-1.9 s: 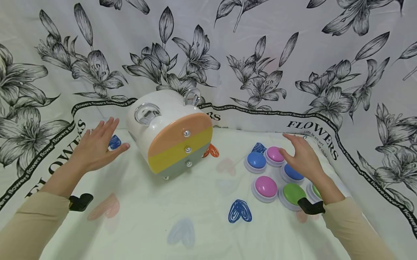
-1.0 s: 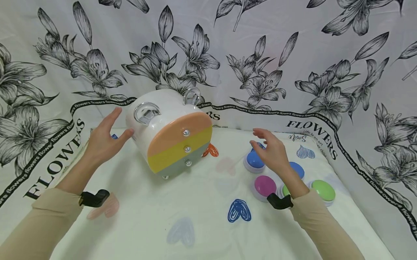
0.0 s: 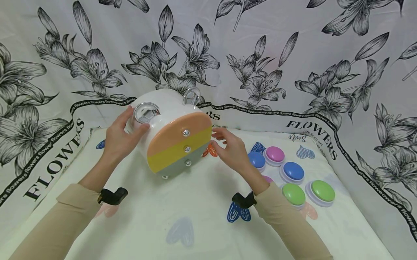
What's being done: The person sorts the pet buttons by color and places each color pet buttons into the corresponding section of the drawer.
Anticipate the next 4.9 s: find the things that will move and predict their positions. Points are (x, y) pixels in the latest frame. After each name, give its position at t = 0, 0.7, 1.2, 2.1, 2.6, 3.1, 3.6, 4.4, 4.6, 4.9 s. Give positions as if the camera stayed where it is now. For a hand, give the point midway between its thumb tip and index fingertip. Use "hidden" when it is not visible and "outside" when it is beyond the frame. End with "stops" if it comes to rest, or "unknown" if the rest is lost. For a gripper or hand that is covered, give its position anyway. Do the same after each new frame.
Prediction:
orange drawer: (179, 131) (179, 131) (177, 132) (180, 135) (183, 139) (187, 143) (189, 146) (192, 149) stops
right hand: (207, 137) (185, 135) (179, 134) (184, 136) (190, 141) (197, 149) (202, 155) (209, 163) stops

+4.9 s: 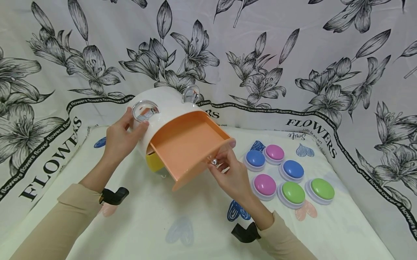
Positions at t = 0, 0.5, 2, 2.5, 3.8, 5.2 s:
pink pet button: (265, 185) (265, 185) (263, 185) (263, 184) (262, 153) (232, 120)
right hand: (208, 163) (226, 164) (260, 183) (259, 183) (258, 151) (226, 118)

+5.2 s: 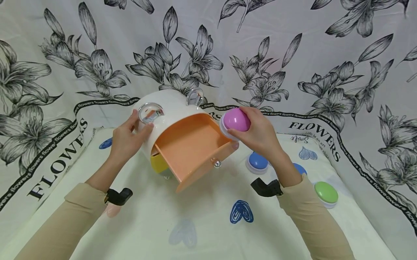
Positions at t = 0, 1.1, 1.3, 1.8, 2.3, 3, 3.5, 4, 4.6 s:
pink pet button: (235, 122) (184, 139) (179, 143) (175, 147) (176, 148) (180, 148) stops
right hand: (229, 120) (177, 136) (172, 141) (167, 145) (170, 146) (187, 126) (227, 116) (254, 124) (273, 138)

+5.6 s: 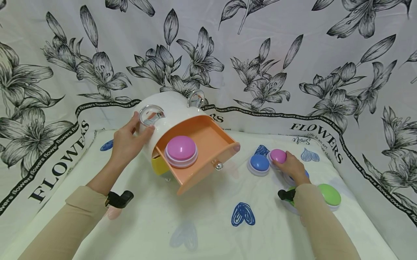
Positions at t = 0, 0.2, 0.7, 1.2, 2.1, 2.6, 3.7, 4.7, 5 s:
pink pet button: (278, 157) (277, 157) (276, 149) (271, 139) (250, 121) (230, 122) (207, 134) stops
right hand: (277, 157) (276, 157) (276, 149) (270, 138) (247, 120) (226, 122) (202, 133) (200, 132) (200, 128)

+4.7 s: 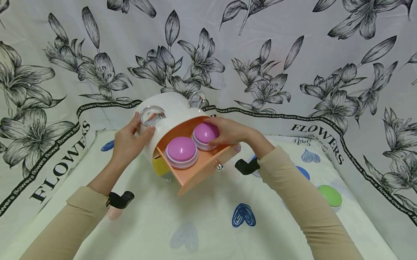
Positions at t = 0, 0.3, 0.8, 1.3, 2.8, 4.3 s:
orange drawer: (202, 157) (202, 157) (202, 157) (202, 157) (203, 156) (189, 145)
right hand: (200, 133) (201, 128) (211, 122) (222, 127) (213, 166) (195, 144)

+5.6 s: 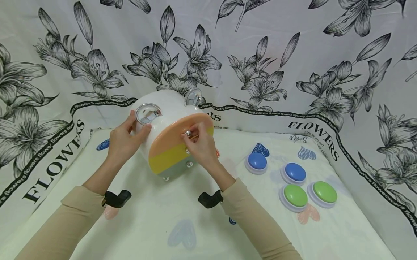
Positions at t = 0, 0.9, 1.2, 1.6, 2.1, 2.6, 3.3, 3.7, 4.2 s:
yellow drawer: (173, 155) (173, 155) (178, 154) (179, 155) (182, 157) (185, 158) (189, 159) (192, 160) (194, 162)
right hand: (181, 134) (183, 151) (182, 151) (183, 152) (186, 155) (192, 160) (199, 168) (202, 172) (206, 177)

